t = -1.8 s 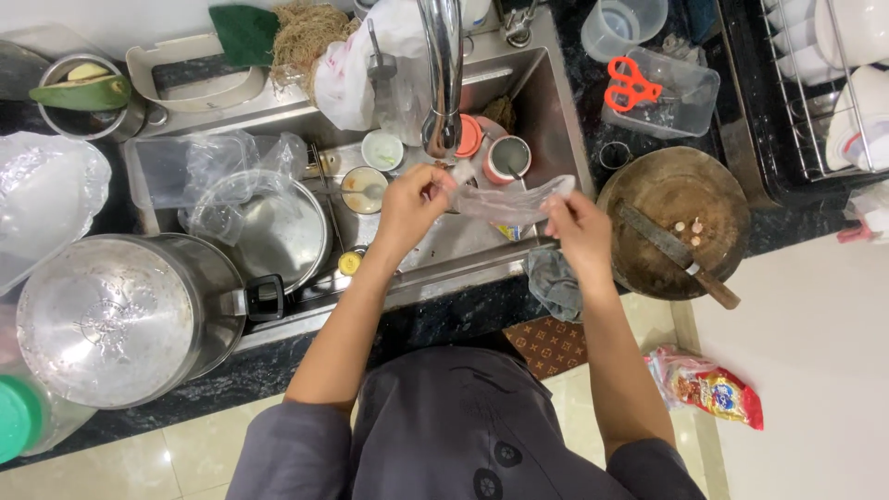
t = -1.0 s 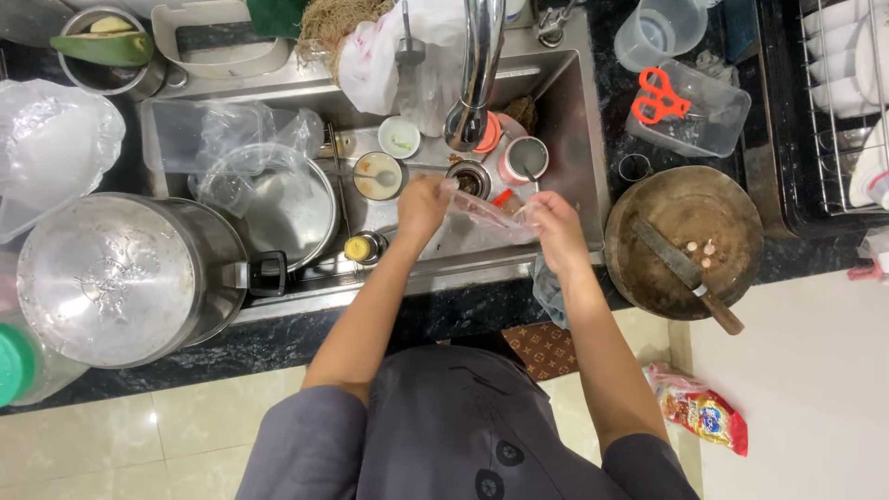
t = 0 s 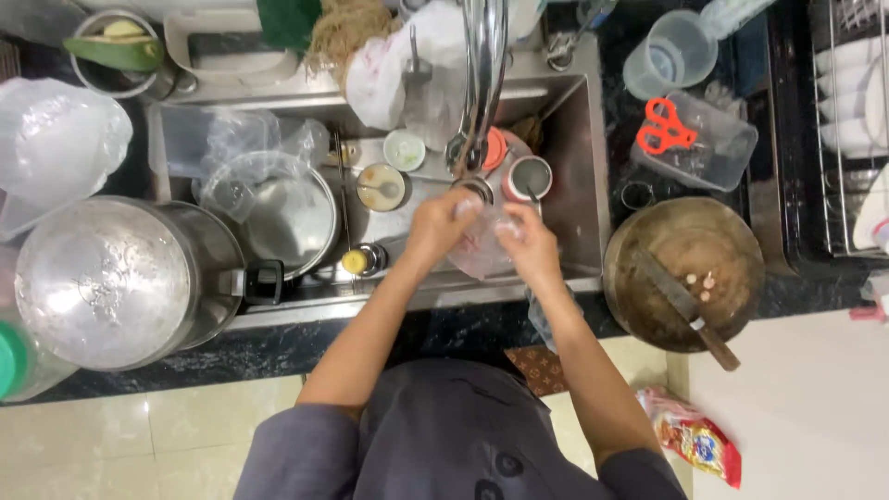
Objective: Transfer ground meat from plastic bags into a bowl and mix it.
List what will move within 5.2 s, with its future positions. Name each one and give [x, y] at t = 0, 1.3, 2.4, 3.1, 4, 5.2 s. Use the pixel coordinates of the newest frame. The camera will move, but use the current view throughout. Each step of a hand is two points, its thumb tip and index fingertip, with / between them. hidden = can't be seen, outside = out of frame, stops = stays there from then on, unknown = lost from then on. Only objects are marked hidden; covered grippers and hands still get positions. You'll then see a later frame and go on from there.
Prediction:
clear plastic bag of ground meat: [482, 242] [513, 242] [500, 211] [507, 232] [435, 274] [204, 326]
portion of ground meat: [469, 246] [496, 246] hidden [488, 245] hidden [192, 372]
left hand: [478, 206]/[473, 192] [465, 224]/[462, 225] [436, 205]/[436, 205] [463, 221]/[457, 224] [385, 255]/[410, 239] [198, 313]/[246, 278]
right hand: [499, 230]/[507, 208] [543, 226]/[537, 226] [547, 197]/[538, 197] [549, 217]/[541, 217] [443, 279]/[440, 275] [127, 379]/[97, 323]

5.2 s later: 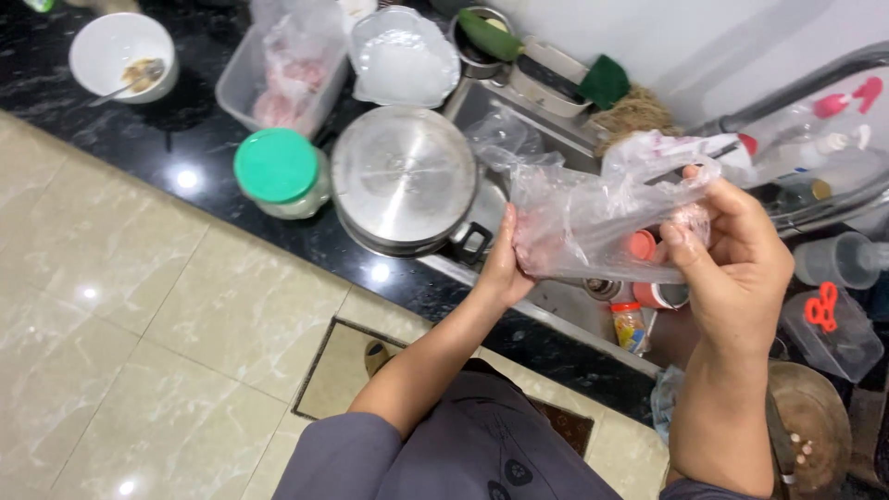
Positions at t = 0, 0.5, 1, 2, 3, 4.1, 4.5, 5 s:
clear plastic bag of ground meat: [590, 222] [651, 225] [666, 206] [645, 179] [665, 181] [653, 182] [650, 166] [599, 158]
portion of ground meat: [531, 247] [611, 213] [625, 207] [629, 181] [638, 185] [652, 181] [641, 174] [594, 169]
left hand: [508, 206]/[548, 206] [575, 181]/[624, 185] [621, 172]/[649, 185] [623, 158]/[651, 169] [618, 138]/[669, 162] [639, 145]/[668, 153] [619, 146]/[653, 147] [578, 149]/[604, 138]
right hand: [668, 226]/[696, 176] [731, 297]/[728, 280] [701, 217]/[746, 167] [687, 208]/[696, 191] [718, 197]/[767, 174] [640, 241]/[652, 225] [620, 216]/[660, 187] [561, 199]/[561, 174]

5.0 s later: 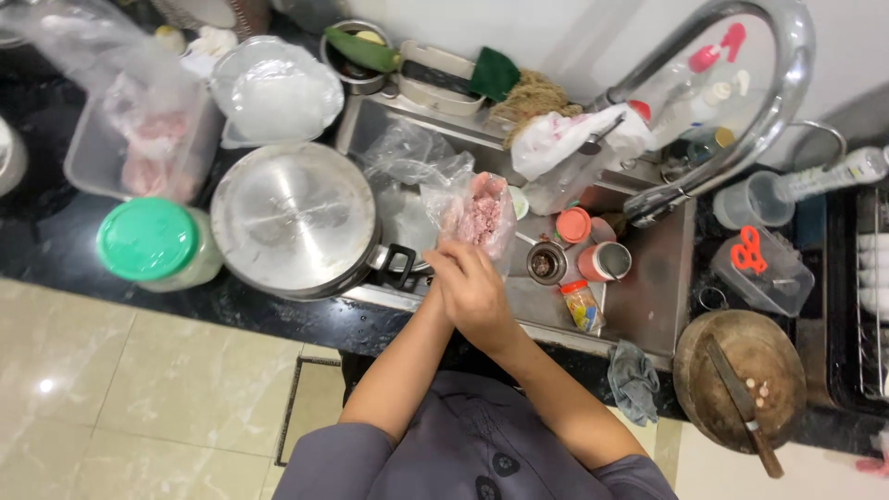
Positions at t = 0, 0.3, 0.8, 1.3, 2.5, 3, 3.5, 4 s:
clear plastic bag of ground meat: [475, 214] [409, 227] [47, 246] outside outside outside outside outside
portion of ground meat: [481, 215] [413, 220] [40, 237] outside outside outside hidden hidden
left hand: [459, 201]/[483, 182] [377, 206]/[408, 183] outside/[26, 184] outside outside outside outside outside
right hand: [440, 274]/[430, 253] [324, 329]/[304, 316] [97, 339]/[65, 317] outside outside outside outside outside

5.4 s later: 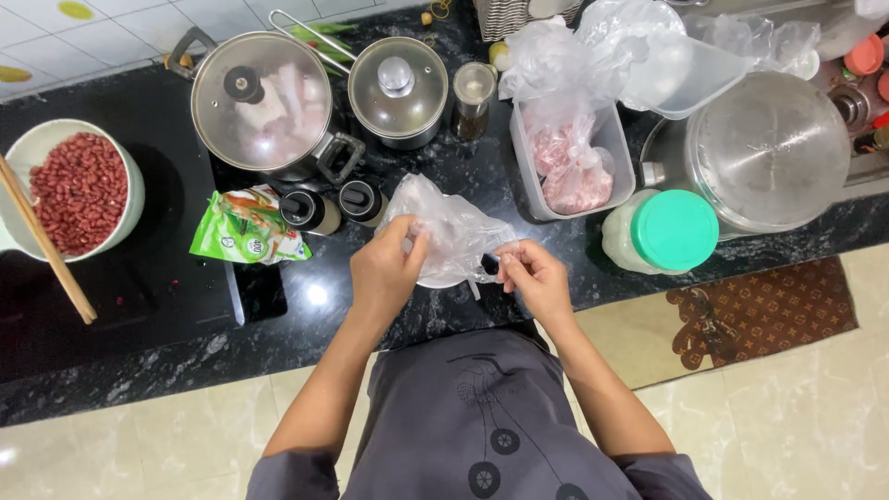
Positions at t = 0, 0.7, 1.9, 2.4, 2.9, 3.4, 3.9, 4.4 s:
clear plastic bag of ground meat: [447, 233] [331, 239] [395, 218] [396, 231] [400, 241] [402, 243] [392, 229] [404, 221]
left hand: [424, 236]/[415, 222] [323, 221]/[340, 206] [319, 248]/[334, 231] [325, 258]/[339, 240] [405, 227]/[418, 207] [380, 241]/[385, 219] [370, 223]/[380, 206] [373, 211]/[388, 194]
right hand: [508, 259]/[500, 256] [358, 314]/[345, 293] [463, 217]/[454, 212] [477, 208]/[470, 200] [461, 238]/[456, 212] [463, 215]/[462, 214] [461, 207]/[446, 195] [473, 208]/[459, 189]

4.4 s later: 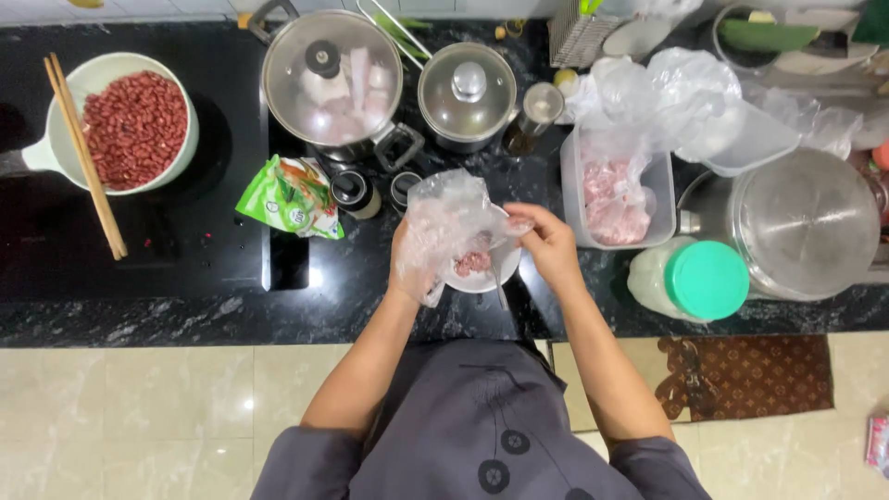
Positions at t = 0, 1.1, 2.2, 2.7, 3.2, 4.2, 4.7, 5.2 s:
clear plastic bag of ground meat: [450, 229] hidden outside stops
fuller plastic bag of ground meat: [618, 214] [618, 214] [635, 246] [624, 254] [578, 239] [583, 275] [689, 235] [729, 234]
left hand: [425, 211]/[442, 200] [419, 262]/[410, 262] [631, 264]/[630, 222] [623, 224]/[620, 225] [571, 205]/[575, 218] [579, 237]/[584, 235] [728, 195]/[738, 182] [753, 204]/[766, 186]

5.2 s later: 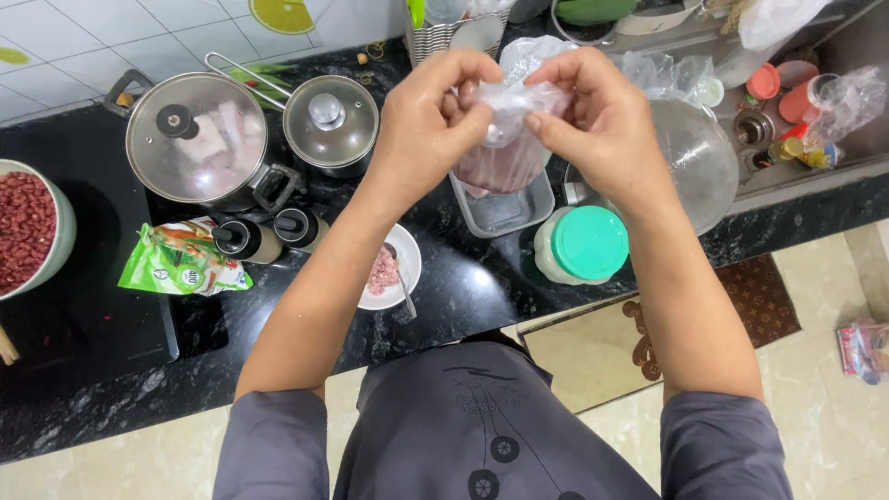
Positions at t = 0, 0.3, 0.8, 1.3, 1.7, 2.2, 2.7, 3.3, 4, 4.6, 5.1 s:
fuller plastic bag of ground meat: [503, 143] [486, 140] [492, 126] [490, 147] [482, 172] [475, 195] [497, 202] [475, 222] [478, 237] [454, 248] [413, 234]
left hand: [483, 106]/[486, 85] [446, 88]/[450, 76] [471, 59]/[470, 41] [475, 54]/[478, 46] [468, 97]/[474, 93] [481, 141]/[489, 132] [459, 160]/[460, 130] [398, 194]/[454, 172] [423, 204]/[463, 193] [399, 228]/[440, 213] [382, 231]/[402, 212]
right hand: [531, 120]/[539, 82] [561, 95]/[579, 83] [542, 88]/[546, 38] [543, 92]/[543, 66] [518, 178]/[491, 164] [501, 229]/[487, 213] [509, 176]/[503, 172] [541, 284]/[525, 209] [490, 219]/[475, 172] [506, 237]/[488, 223] [444, 304]/[440, 294]

